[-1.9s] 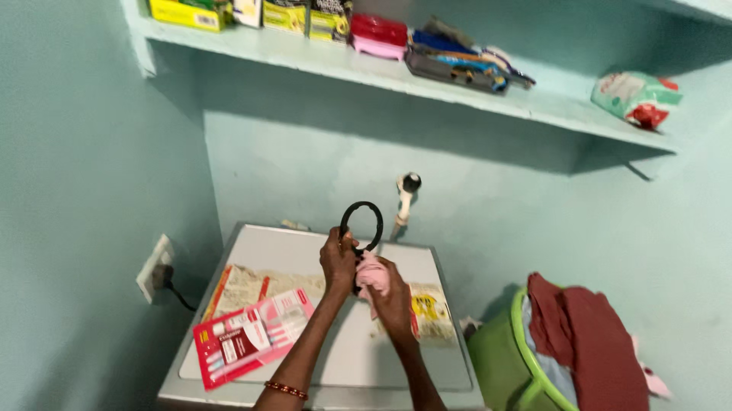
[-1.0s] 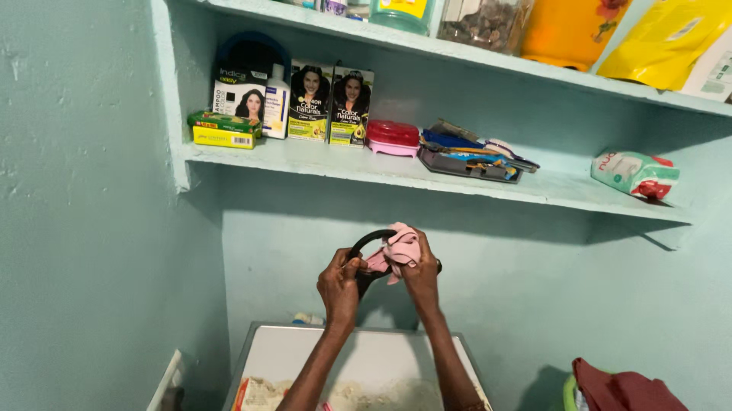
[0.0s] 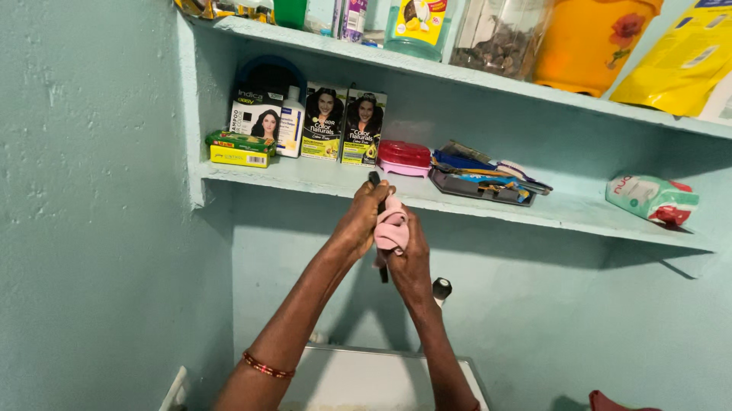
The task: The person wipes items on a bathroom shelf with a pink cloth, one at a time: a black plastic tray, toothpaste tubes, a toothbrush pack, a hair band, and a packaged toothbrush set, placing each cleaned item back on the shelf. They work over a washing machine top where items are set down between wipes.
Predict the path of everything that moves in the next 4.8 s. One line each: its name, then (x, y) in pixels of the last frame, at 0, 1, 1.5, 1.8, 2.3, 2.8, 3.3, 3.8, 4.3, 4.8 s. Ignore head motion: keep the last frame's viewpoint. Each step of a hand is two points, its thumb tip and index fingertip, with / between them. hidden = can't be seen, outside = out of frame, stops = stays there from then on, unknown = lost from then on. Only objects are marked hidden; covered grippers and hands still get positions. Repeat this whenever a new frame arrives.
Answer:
black plastic ring with handle: (376, 208) (387, 209) (389, 204) (377, 188) (391, 237) (382, 229) (384, 212) (385, 200) (374, 193) (374, 197)
pink cloth: (391, 227) (418, 220) (390, 248) (377, 260) (414, 208) (398, 197) (408, 170) (407, 205) (394, 204) (400, 241)
left hand: (381, 184)/(389, 189) (381, 154)/(375, 169) (390, 171)/(382, 186) (374, 177)/(387, 193) (384, 243)/(372, 247) (384, 245)/(375, 240) (387, 230)/(381, 230) (386, 221)/(381, 225) (356, 147)/(356, 164) (347, 139)/(355, 162)
right hand: (386, 239)/(398, 205) (412, 216)/(411, 199) (383, 239)/(381, 230) (380, 247)/(378, 237) (403, 207)/(415, 187) (385, 198)/(392, 181) (396, 171)/(407, 165) (415, 189)/(407, 186) (391, 186)/(384, 185) (384, 226)/(378, 225)

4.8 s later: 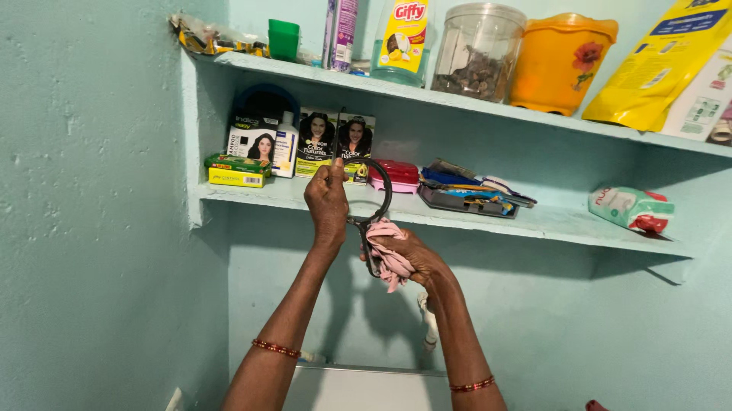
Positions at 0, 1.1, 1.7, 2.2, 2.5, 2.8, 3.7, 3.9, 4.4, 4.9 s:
black plastic ring with handle: (365, 212) (442, 204) (611, 217) (574, 221) (562, 220) (553, 219) stops
pink cloth: (390, 253) hidden hidden hidden hidden hidden outside outside outside outside
left hand: (338, 159)/(346, 180) (406, 184)/(414, 194) (590, 218)/(565, 189) (578, 236)/(559, 217) (572, 237)/(549, 218) (565, 239)/(544, 216) (296, 391)/(272, 391) outside outside outside
right hand: (375, 240)/(369, 239) (479, 309)/(483, 296) (628, 232)/(625, 215) (589, 227)/(580, 215) (577, 223)/(564, 212) (568, 222)/(558, 211) (425, 397)/(417, 370) outside outside outside/(392, 399)

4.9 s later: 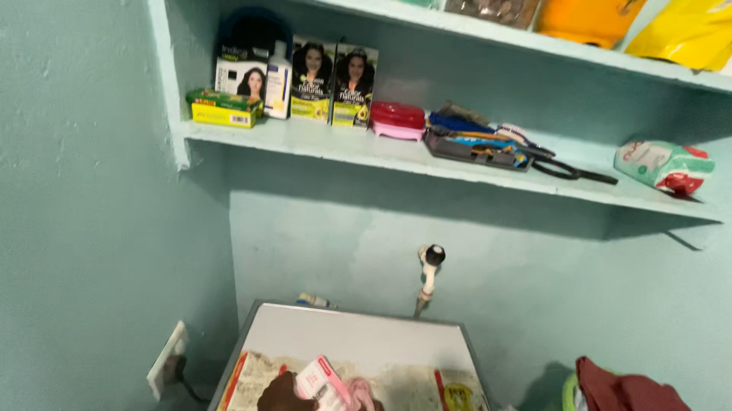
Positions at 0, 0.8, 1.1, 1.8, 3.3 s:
pink cloth: (360, 394) (428, 129) (391, 116) hidden (417, 160)
red and pink toothbrush pack: (320, 390) (393, 175) (377, 155) (364, 135) (374, 145)
left hand: (312, 394)/(296, 377) (380, 141)/(376, 140) (368, 121)/(373, 116) (349, 100)/(357, 99) (368, 98)/(341, 95)
right hand: (372, 362)/(381, 345) (409, 140)/(428, 117) (386, 136)/(385, 109) (359, 134)/(358, 117) (416, 144)/(414, 135)

